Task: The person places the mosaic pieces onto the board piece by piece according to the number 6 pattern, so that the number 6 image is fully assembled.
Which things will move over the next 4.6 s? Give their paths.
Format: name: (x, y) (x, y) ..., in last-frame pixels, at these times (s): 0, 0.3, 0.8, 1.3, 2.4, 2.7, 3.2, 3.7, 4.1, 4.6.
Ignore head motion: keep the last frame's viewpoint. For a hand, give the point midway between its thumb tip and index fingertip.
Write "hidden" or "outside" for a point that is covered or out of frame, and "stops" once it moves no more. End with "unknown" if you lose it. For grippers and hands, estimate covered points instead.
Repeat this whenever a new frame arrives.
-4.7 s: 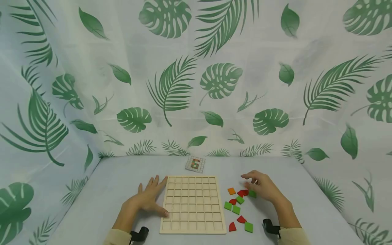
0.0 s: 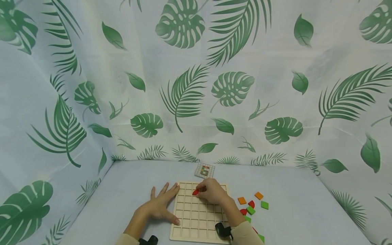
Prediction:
orange square tile: (242, 201) (242, 201) (242, 201) (242, 201) (242, 201) (242, 200) (238, 193) (234, 181) (223, 176) (212, 179)
right hand: (203, 192) (203, 191) (220, 180) (236, 176) (245, 200) (246, 201) (243, 193) (238, 180) (227, 177) (217, 180)

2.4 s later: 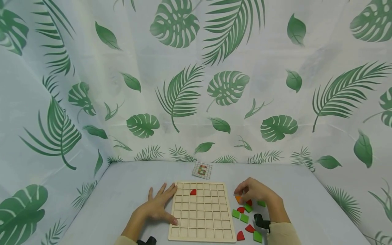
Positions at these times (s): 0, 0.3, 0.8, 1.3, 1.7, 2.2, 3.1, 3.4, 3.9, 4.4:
orange square tile: (239, 199) (239, 198) (235, 191) (231, 179) (220, 175) (209, 178) (203, 183) (203, 183) (201, 188) (201, 191)
right hand: (243, 198) (243, 199) (240, 191) (235, 179) (225, 175) (214, 179) (209, 183) (208, 185) (207, 188) (207, 192)

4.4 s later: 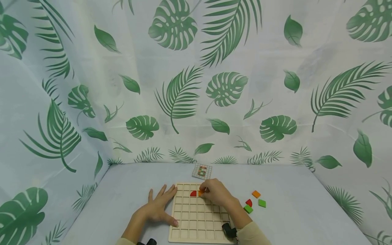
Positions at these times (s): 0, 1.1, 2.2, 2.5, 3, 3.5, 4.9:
right hand: (207, 193) (206, 194) (233, 179) (240, 179) (247, 182) (252, 193) (254, 202)

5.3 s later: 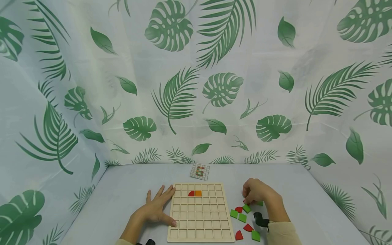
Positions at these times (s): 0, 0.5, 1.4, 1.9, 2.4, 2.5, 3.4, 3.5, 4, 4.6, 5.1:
red quarter-circle tile: (246, 201) (243, 197) (235, 189) (229, 184) (219, 180) (218, 179) (207, 185) (206, 185) (206, 190) (205, 193) (205, 193)
right hand: (250, 200) (248, 197) (240, 190) (233, 182) (224, 179) (223, 179) (213, 183) (212, 184) (211, 188) (210, 190) (211, 191)

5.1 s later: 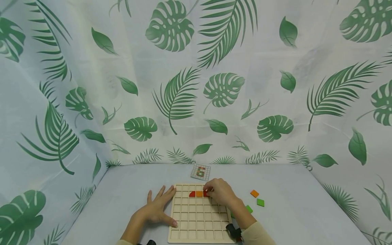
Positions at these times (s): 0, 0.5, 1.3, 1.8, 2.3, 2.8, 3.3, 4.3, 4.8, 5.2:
green square tile: (260, 203) (260, 203) (260, 203) (260, 203) (260, 203) (260, 203) (260, 202) (261, 202) (255, 192) (242, 182)
right hand: (211, 192) (211, 194) (226, 184) (244, 182) (260, 188) (264, 198) (265, 202) (266, 202) (258, 191) (246, 182)

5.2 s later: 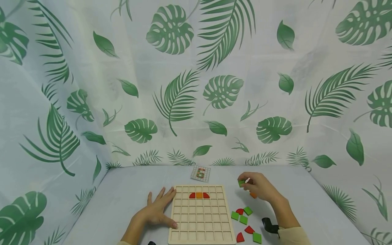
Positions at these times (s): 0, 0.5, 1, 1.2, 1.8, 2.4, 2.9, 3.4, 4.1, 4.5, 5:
green square tile: (241, 183) (227, 181) (215, 186) (211, 186) (195, 190) (193, 192) (193, 196) (192, 200) stops
right hand: (245, 183) (231, 182) (220, 188) (216, 188) (202, 190) (199, 191) (199, 195) (198, 200) stops

